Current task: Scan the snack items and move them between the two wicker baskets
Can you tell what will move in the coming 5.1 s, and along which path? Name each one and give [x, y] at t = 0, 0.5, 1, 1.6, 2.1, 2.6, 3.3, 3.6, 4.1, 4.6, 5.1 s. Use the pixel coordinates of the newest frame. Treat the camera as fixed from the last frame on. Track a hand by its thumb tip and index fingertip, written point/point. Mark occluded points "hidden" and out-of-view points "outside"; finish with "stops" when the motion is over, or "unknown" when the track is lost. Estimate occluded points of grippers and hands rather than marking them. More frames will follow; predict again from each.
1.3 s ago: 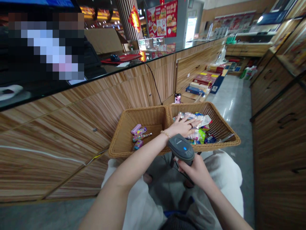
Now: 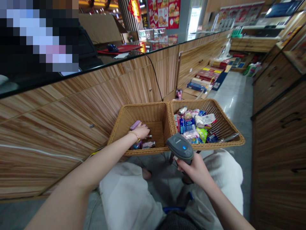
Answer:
gray handheld barcode scanner: [181, 149] [181, 150] [180, 151] [181, 152] [181, 151] [181, 151] [184, 148] [186, 146] [187, 147] stops
clear tube of multicolored candy: [148, 136] [146, 133] [154, 127] [161, 129] [154, 118] [159, 122] [162, 123] [163, 124] [163, 124] [182, 123] [190, 118]
left hand: [145, 135]/[146, 136] [144, 133]/[144, 134] [152, 127]/[153, 126] [154, 124]/[152, 130] [146, 120]/[147, 124] [152, 127]/[152, 122] [152, 129]/[154, 123] [152, 129]/[155, 125] [153, 129]/[155, 126] [173, 125]/[178, 122] [187, 128]/[191, 122]
right hand: [178, 160]/[177, 162] [178, 161]/[179, 164] [177, 163]/[177, 166] [178, 163]/[178, 166] [178, 163]/[177, 165] [178, 162]/[178, 165] [180, 157]/[182, 163] [181, 155]/[182, 160] [182, 156]/[185, 164] [185, 157]/[187, 166] [183, 157]/[185, 163]

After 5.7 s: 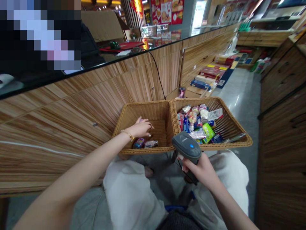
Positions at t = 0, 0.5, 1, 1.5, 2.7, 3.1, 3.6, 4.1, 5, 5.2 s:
silvery white snack packet: [151, 144] [151, 144] [151, 144] [151, 144] [156, 122] [158, 122] stops
pink and blue snack packet: [139, 143] [144, 142] [148, 141] hidden hidden hidden [154, 130] stops
left hand: [149, 135]/[154, 130] [146, 147]/[148, 141] [151, 143]/[150, 137] [154, 137]/[164, 132] [159, 128]/[159, 120] [160, 128]/[158, 118] [158, 124]/[154, 117] [158, 120]/[156, 119] stops

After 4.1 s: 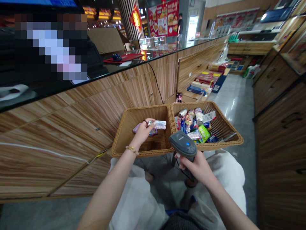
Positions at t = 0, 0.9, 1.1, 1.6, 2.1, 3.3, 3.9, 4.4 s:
silvery white snack packet: [158, 125] [158, 125] [158, 125] [173, 119] [183, 127] stops
left hand: [157, 122]/[156, 122] [156, 122]/[155, 122] [156, 122]/[155, 122] [169, 115]/[169, 116] [167, 119]/[166, 111] [156, 136]/[156, 132] [156, 137]/[152, 134] [158, 135]/[157, 128]
right hand: [178, 156]/[179, 160] [176, 155]/[177, 158] [177, 156]/[177, 158] [182, 158]/[185, 163] [183, 159]/[185, 163] [183, 157]/[184, 161] [182, 157]/[182, 161] [181, 160]/[182, 163]

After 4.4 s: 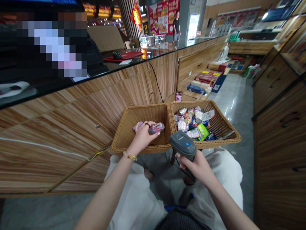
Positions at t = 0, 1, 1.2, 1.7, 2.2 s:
gray handheld barcode scanner: [183, 147] [175, 148] [176, 149] [177, 148] [190, 148]
pink and blue snack packet: [157, 128] [155, 129] [155, 129] [155, 128] [194, 120]
left hand: [158, 133]/[156, 126] [154, 133]/[155, 124] [153, 132]/[156, 124] [154, 133]/[155, 124] [188, 123]/[189, 110]
right hand: [180, 156]/[180, 160] [173, 160]/[175, 161] [173, 159]/[175, 161] [175, 160]/[175, 162] [184, 158]/[186, 163]

